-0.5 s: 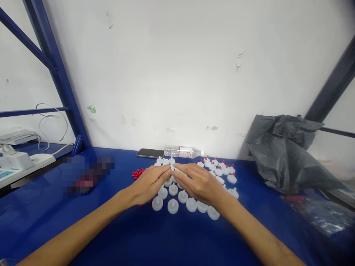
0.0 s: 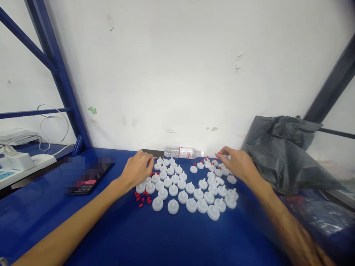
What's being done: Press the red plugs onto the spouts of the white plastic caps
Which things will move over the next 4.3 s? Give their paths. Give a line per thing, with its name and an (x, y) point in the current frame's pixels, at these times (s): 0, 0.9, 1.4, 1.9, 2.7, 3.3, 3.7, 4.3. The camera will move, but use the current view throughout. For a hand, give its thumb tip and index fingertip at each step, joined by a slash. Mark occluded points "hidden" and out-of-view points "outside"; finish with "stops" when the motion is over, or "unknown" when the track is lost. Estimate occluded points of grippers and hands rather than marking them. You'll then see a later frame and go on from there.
white plastic spout cap: (203, 184) (203, 184) (203, 184) (199, 169) (191, 171) (184, 174) (181, 172) (178, 176)
small red plug: hidden hidden hidden hidden (162, 163) (178, 176) (175, 172) (173, 173)
left hand: (154, 159)/(152, 166) (146, 161)/(145, 164) unknown
right hand: (219, 155)/(221, 156) (227, 156)/(227, 159) (200, 182)/(202, 181) (200, 167)/(200, 169) (191, 174)/(186, 167) (182, 178)/(180, 171) (182, 178)/(179, 167) (180, 180)/(173, 168)

